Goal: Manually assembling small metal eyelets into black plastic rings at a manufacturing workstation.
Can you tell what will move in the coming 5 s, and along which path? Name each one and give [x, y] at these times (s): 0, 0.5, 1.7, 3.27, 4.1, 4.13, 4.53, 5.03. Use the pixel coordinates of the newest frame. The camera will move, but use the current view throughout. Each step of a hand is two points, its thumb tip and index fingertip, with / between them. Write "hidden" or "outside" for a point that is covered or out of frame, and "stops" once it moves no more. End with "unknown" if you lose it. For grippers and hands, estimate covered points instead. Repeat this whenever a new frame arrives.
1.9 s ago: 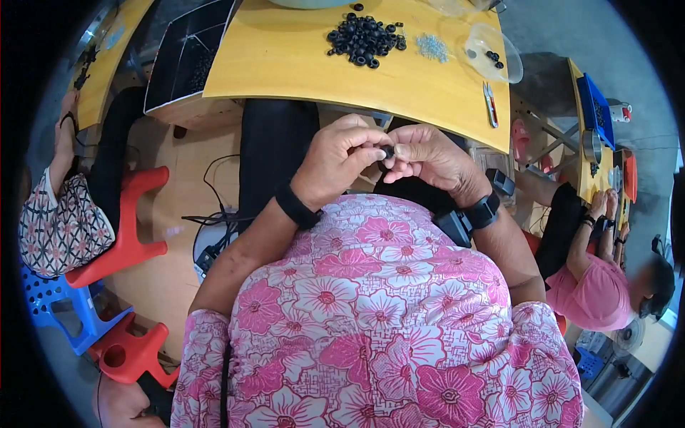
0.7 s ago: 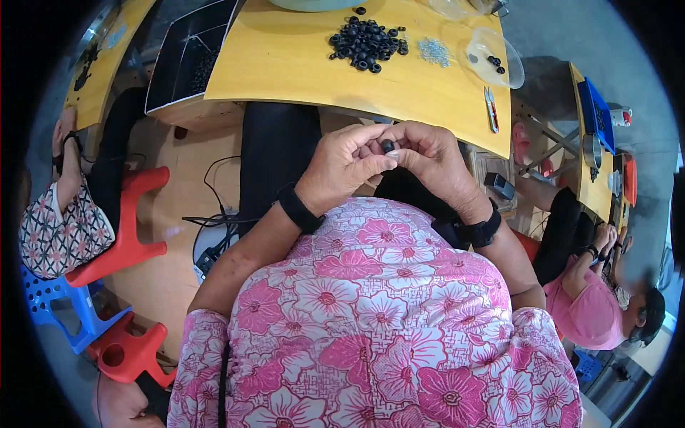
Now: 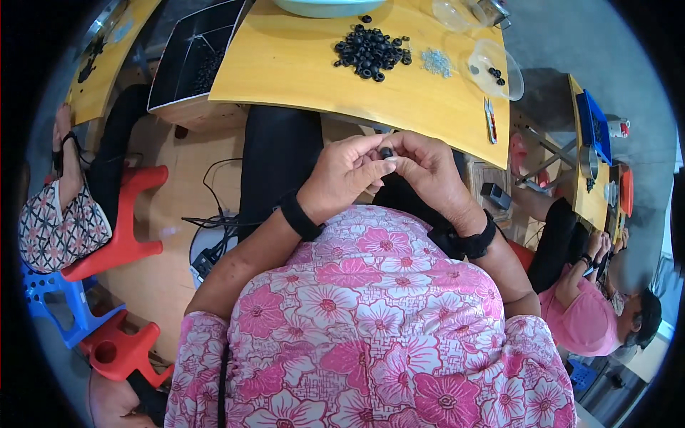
black plastic ring assembly: [386, 153] [400, 138] hidden hidden hidden hidden hidden hidden
black plastic ring: [407, 60] [407, 60] [408, 59] [398, 95] [379, 130] [379, 130] [373, 133] [373, 125]
left hand: [391, 164]/[395, 144] [388, 158]/[393, 134] [379, 162]/[389, 149] [372, 150]/[381, 131] [368, 133]/[369, 122] [367, 133]/[369, 123] [364, 132]/[371, 134] [360, 127]/[370, 132]
right hand: [389, 163]/[384, 151] [405, 142]/[399, 136] [412, 71]/[409, 62] [404, 101]/[393, 97] [381, 137]/[378, 128] [381, 137]/[378, 128] [377, 143]/[375, 128] [379, 138]/[375, 121]

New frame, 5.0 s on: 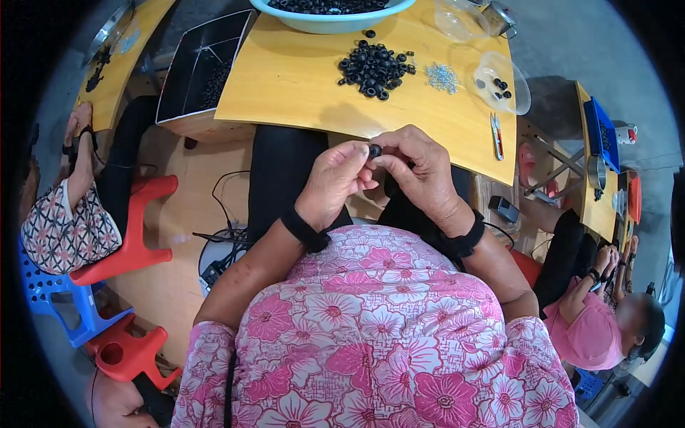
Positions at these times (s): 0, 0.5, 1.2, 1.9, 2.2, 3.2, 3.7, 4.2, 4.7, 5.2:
left hand: [364, 149]/[374, 154] [368, 161]/[374, 158] [373, 165]/[377, 160] stops
right hand: [382, 161]/[378, 144] [388, 158]/[381, 144] [454, 105]/[453, 103] [458, 104]/[456, 101] [455, 106]/[456, 105] stops

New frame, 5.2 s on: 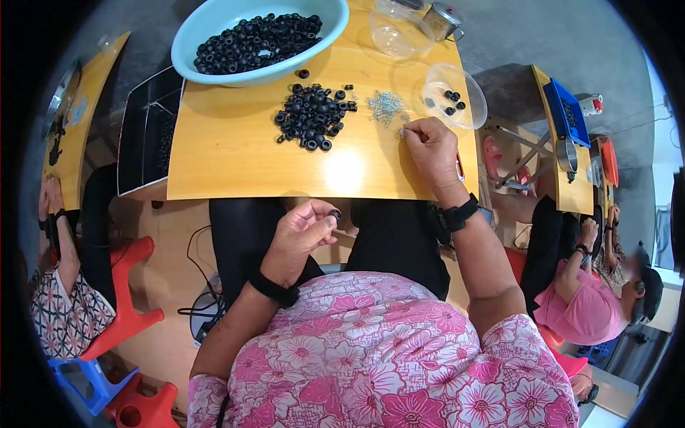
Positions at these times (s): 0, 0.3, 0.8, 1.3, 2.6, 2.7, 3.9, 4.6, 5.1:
black plastic ring: [335, 214] [334, 215] [334, 214] [336, 211] [370, 159] stops
small silver metal piece: [402, 132] [405, 129] [393, 130] [389, 134] [370, 137] stops
left hand: [330, 218]/[333, 212] [330, 218]/[333, 212] [330, 218]/[333, 212] [332, 215]/[335, 210] [367, 167]/[369, 155] stops
right hand: [410, 133]/[410, 130] [407, 131]/[409, 131] [402, 134]/[398, 135] [397, 134]/[394, 134] [376, 138]/[376, 137] stops

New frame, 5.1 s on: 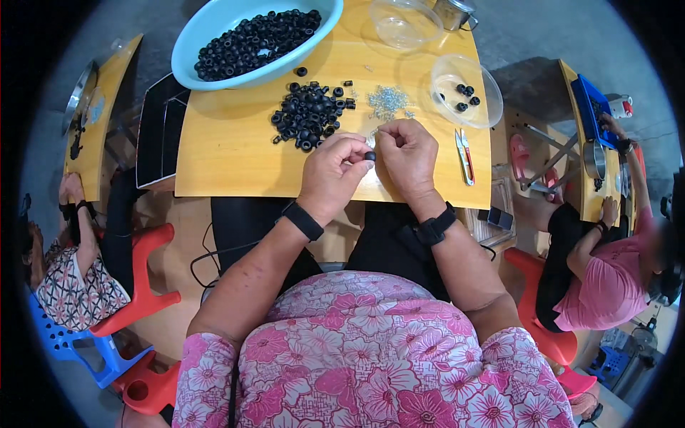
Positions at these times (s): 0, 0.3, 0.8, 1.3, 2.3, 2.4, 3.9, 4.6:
black plastic ring: [369, 156] [365, 152] [342, 165] [342, 204] [332, 210] [333, 210] [335, 205] [338, 204]
small silver metal piece: [375, 132] [378, 128] [383, 129] [347, 192] [334, 215] [337, 213] hidden hidden
left hand: [367, 165]/[367, 152] [363, 159]/[363, 146] [340, 174]/[341, 163] [336, 211]/[340, 202] [324, 212]/[331, 208] [324, 212]/[331, 209] [330, 207]/[335, 202] [332, 210]/[339, 205]
right hand: [385, 134]/[384, 133] [384, 131]/[385, 131] [388, 134]/[387, 132] [362, 197]/[360, 194] [347, 221]/[345, 219] [348, 219]/[346, 218] [364, 133]/[361, 125] [355, 124]/[348, 118]

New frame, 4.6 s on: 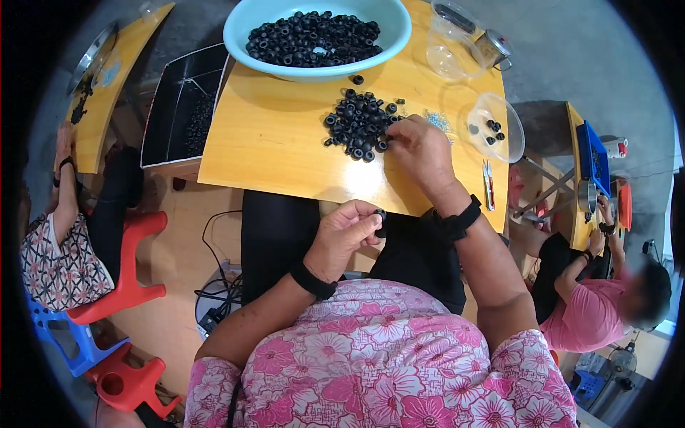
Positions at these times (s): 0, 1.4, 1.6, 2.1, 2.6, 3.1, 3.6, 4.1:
black plastic ring: [380, 215] [383, 255] [389, 262] [387, 258] [386, 259] [385, 260] [387, 251] [387, 253]
small black plastic insert: [387, 138] [391, 252] [396, 254] [397, 250] [405, 246] [400, 249] [394, 244] [391, 247]
left hand: [373, 220]/[380, 217] [377, 265]/[381, 253] [384, 272]/[389, 260] [383, 268]/[388, 254] [383, 269]/[387, 255] [381, 268]/[386, 257] [382, 261]/[386, 250] [383, 262]/[385, 252]
right hand: [401, 142]/[394, 135] [393, 255]/[396, 254] [399, 260]/[399, 257] [401, 257]/[392, 245] [412, 247]/[404, 237] [407, 247]/[395, 240] [400, 241]/[389, 232] [395, 249]/[389, 242]

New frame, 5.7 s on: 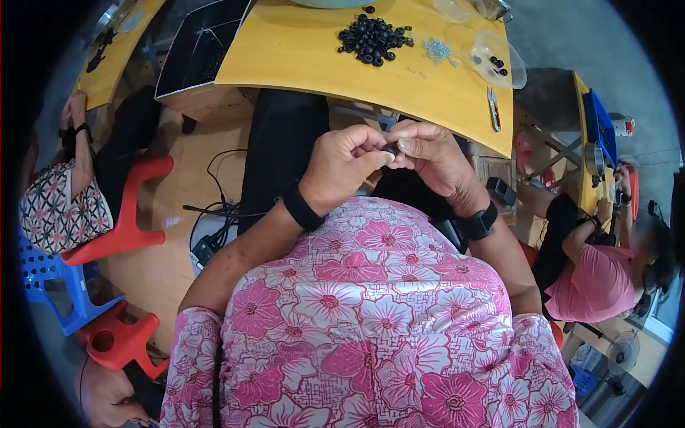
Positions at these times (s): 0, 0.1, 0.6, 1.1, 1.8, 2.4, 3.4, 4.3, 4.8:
left hand: [386, 159]/[386, 151] [386, 158]/[387, 151] [386, 161]/[388, 153] [386, 164]/[390, 153] [384, 161]/[394, 145] [392, 168]/[394, 133] [391, 166]/[390, 137] [387, 157]/[391, 149] [387, 155]/[389, 143]
right hand: [401, 141]/[390, 138] [401, 142]/[391, 137] [401, 145]/[389, 143] [404, 148]/[390, 143] [402, 151]/[391, 158] [396, 161]/[390, 152] [391, 162]/[387, 153] [402, 151]/[392, 156] [401, 146]/[398, 142]

